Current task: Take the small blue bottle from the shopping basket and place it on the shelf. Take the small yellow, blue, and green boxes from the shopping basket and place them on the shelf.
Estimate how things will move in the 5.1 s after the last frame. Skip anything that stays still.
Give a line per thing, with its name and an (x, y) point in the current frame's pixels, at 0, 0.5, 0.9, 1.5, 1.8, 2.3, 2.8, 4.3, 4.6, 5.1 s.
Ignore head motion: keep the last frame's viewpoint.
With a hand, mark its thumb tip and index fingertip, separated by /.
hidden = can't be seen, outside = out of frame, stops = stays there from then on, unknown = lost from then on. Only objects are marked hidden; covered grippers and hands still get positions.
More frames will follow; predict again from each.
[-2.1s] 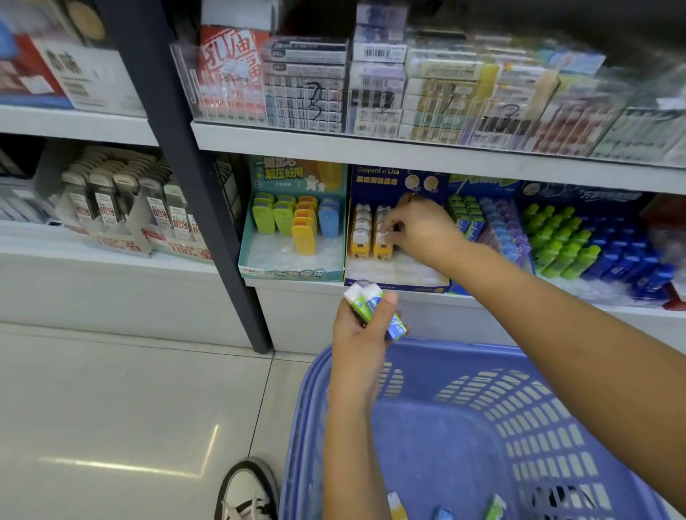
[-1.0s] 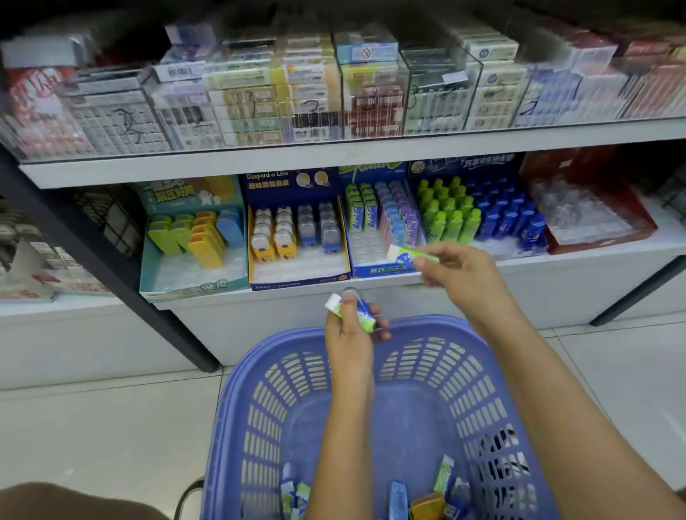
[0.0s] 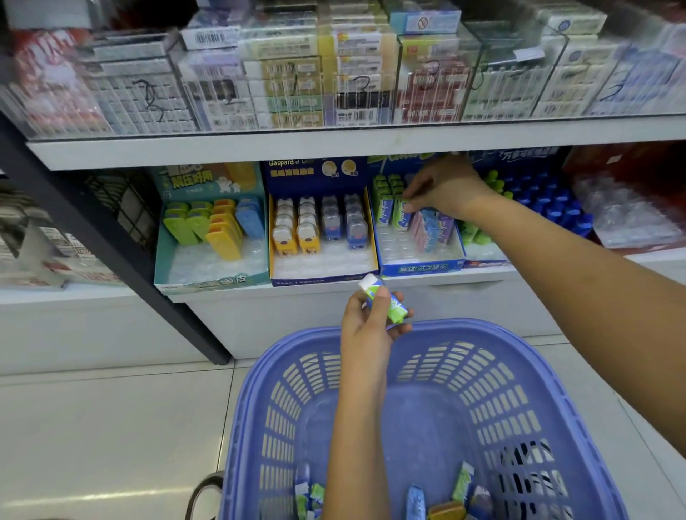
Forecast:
small green and blue box: (385, 299) (365, 295) (355, 292) (387, 209) (386, 216) stops
small blue bottle with clear cap: hidden hidden hidden (360, 298) (371, 295) (340, 279) (333, 230) (333, 236) stops
flat light blue case: (415, 504) (415, 504) (415, 504) (415, 504) (415, 504) (415, 504) (415, 504) (415, 504) (415, 504) outside
left hand: (383, 287)/(391, 287) (366, 285)/(368, 277) (348, 277)/(365, 283) (354, 285)/(364, 275) (359, 285)/(371, 276) (355, 281)/(332, 260) (342, 292)/(325, 260) (332, 506)/(340, 463) (336, 517)/(339, 465) (365, 484)/(351, 463)
right hand: (403, 211)/(403, 195) (379, 295)/(377, 272) (377, 310)/(362, 283) (395, 201)/(396, 192) (384, 210)/(385, 202) (336, 273)/(344, 266) (335, 227)/(332, 217) outside/(432, 499) outside/(438, 513) outside

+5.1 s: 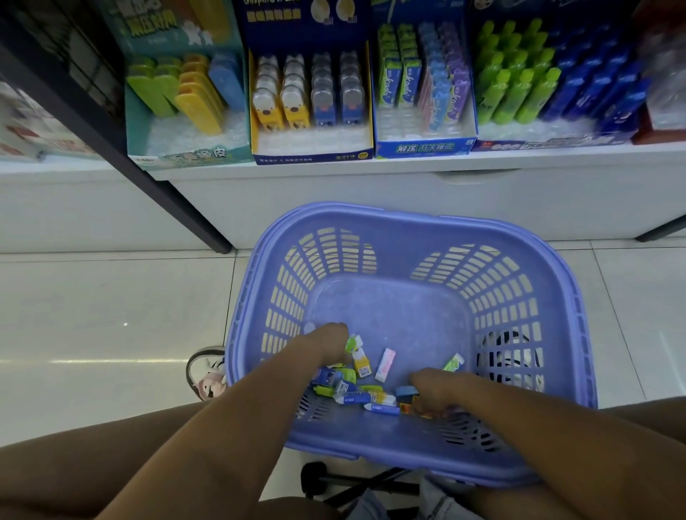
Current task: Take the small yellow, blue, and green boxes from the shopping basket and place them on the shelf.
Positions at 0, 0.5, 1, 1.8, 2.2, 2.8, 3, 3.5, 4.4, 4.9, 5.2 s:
flat light blue case: (406, 391) (393, 286) (351, 210) (215, 140) (162, 116) (222, 90) (223, 95) (229, 99) (166, 89) stops
flat yellow case: hidden (420, 310) (362, 273) (236, 191) (168, 187) (177, 189) (181, 188) (174, 189) (149, 172) (189, 104) (167, 90)
flat yellow case with orange label: (409, 407) (389, 304) (344, 236) (207, 177) (141, 195) (153, 194) (157, 193) (148, 202) (148, 194) (164, 211) (166, 215)
small green and blue box: hidden (353, 302) (324, 240) (211, 204) (171, 215) (183, 216) (185, 217) (168, 222) (177, 217) (164, 228) (168, 228)
small purple box: hidden hidden hidden (198, 209) (155, 215) (168, 214) (170, 214) (154, 223) (162, 215) (150, 223) (152, 222)
left hand: (351, 357)/(341, 340) (376, 289)/(385, 290) (351, 207)/(358, 201) (247, 182)/(227, 168) (191, 184)/(163, 184) (205, 191)/(177, 186) (208, 191)/(181, 187) (198, 193)/(169, 188) (198, 185)/(165, 188) (173, 193)/(173, 195) (181, 200)/(176, 200)
right hand: (411, 408)/(414, 393) (381, 298)/(389, 306) (349, 223)/(347, 178) (238, 136)/(221, 152) (176, 128)/(175, 97) (228, 87)/(218, 70) (229, 94)/(223, 77) (225, 83)/(233, 71) (159, 184)/(182, 191) (205, 89)/(201, 92) (183, 88)/(185, 78)

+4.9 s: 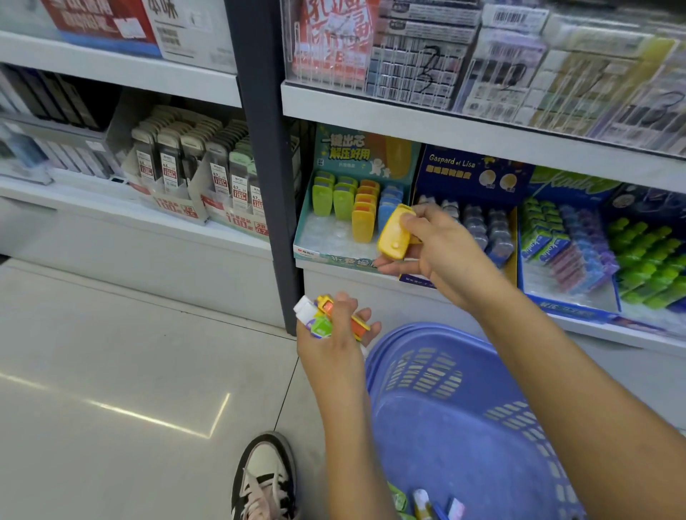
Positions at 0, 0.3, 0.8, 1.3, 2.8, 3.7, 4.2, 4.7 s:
flat yellow case: (397, 232) (376, 215) (368, 230) (359, 236) (361, 228) stops
flat yellow case with orange label: (345, 316) (341, 318) (347, 308) (349, 307) (374, 265) (362, 241) stops
small green and blue box: (319, 324) (318, 323) (326, 317) (329, 318) (330, 321) (329, 333) (333, 335) (360, 328)
small purple box: (309, 316) (307, 314) (315, 306) (319, 308) hidden (332, 319) (335, 318) (365, 315)
left hand: (341, 295)/(337, 295) (340, 301)/(335, 299) (347, 293)/(336, 291) (354, 294)/(340, 294) (339, 282)/(354, 290) (309, 311)/(332, 299) (309, 307)/(332, 299) (333, 299)/(365, 297)
right hand: (397, 218)/(395, 220) (375, 211)/(378, 204) (363, 232)/(360, 211) (354, 233)/(352, 220) (379, 274)/(375, 255) (365, 234)/(363, 219) (364, 238)/(361, 224) (405, 301)/(364, 271)

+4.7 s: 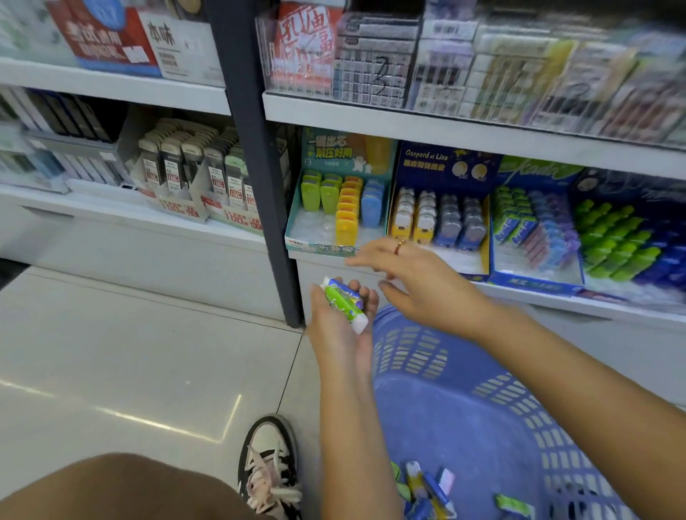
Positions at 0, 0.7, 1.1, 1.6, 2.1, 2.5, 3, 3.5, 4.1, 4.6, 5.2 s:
small green and blue box: (345, 306) (563, 240) (535, 230) (527, 231) (522, 235) (532, 239) stops
small purple box: (349, 294) (472, 311) (471, 307) (476, 303) (487, 302) (514, 285) (587, 253) (563, 260) hidden hidden hidden
small green and blue box: hidden hidden hidden hidden hidden (480, 287) (499, 273) (505, 310) (517, 248) (500, 233) (496, 233)
left hand: (320, 281)/(348, 277) (477, 293)/(492, 291) (482, 297)/(490, 292) (484, 294)/(494, 288) (500, 297)/(506, 288) (534, 283)/(529, 281) (537, 268)/(542, 260) (541, 310)/(547, 304) (526, 242)/(535, 247) (510, 301)/(516, 258) (511, 301)/(518, 258)
right hand: (382, 278)/(344, 253) (563, 246)/(554, 229) (541, 221)/(536, 209) (530, 225)/(531, 212) (532, 227)/(534, 220) (538, 310)/(538, 300) (604, 253)/(608, 240) (576, 262)/(574, 249) (544, 258)/(536, 235) (519, 224)/(519, 214) (512, 223)/(509, 216)

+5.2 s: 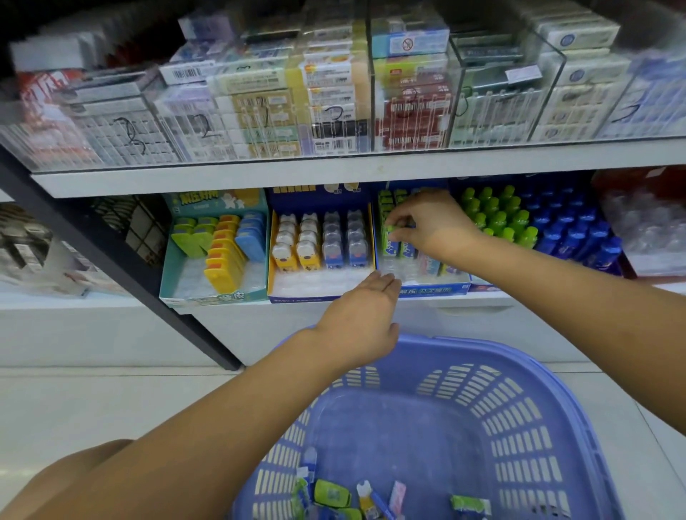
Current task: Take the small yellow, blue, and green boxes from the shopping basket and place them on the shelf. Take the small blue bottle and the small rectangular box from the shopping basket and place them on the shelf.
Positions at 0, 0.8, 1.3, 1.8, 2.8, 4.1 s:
yellow bottle-shaped eraser with clear cap: hidden hidden hidden hidden (435, 444) (370, 284)
left hand: (396, 316)/(400, 267) (353, 497)/(353, 436) outside/(350, 481) outside/(330, 494) (374, 496)/(361, 513) (318, 286)/(354, 283)
right hand: (389, 231)/(388, 224) (441, 473)/(437, 426) (384, 508)/(365, 478) outside (414, 455)/(423, 454) (362, 286)/(389, 290)

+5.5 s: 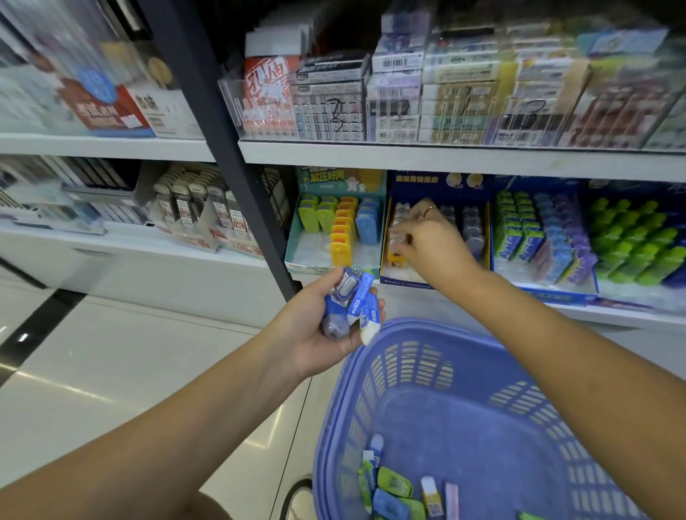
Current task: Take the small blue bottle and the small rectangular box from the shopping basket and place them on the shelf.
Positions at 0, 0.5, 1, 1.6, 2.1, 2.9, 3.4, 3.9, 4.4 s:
small green and blue box: (370, 318) (414, 334) (528, 234) (514, 246) (534, 248) (534, 248) (534, 248) (534, 248) hidden
small green and blue box: (360, 294) (402, 294) (405, 299) (436, 317) (451, 311) (535, 243) (533, 250) hidden hidden
small blue bottle with clear cap: (345, 287) (385, 285) (389, 291) (419, 300) (432, 294) (449, 279) (467, 281) (474, 243) (472, 254)
small blue bottle with clear cap: (336, 318) (376, 323) (377, 319) (401, 332) (415, 330) (428, 310) (434, 318) (414, 314) (415, 305)
left hand: (348, 265)/(373, 283) (385, 269)/(410, 285) (397, 274)/(407, 284) (431, 285)/(445, 299) (441, 285)/(454, 298) (457, 283)/(470, 285) (479, 290)/(479, 294) (432, 276)/(451, 297) (423, 278)/(433, 289)
right hand: (395, 240)/(393, 227) (396, 321)/(406, 296) (523, 231)/(539, 218) (516, 247)/(520, 237) (480, 276)/(475, 269) (532, 239)/(533, 228) (523, 250)/(520, 223) (482, 239)/(491, 226) (475, 251)/(478, 243)

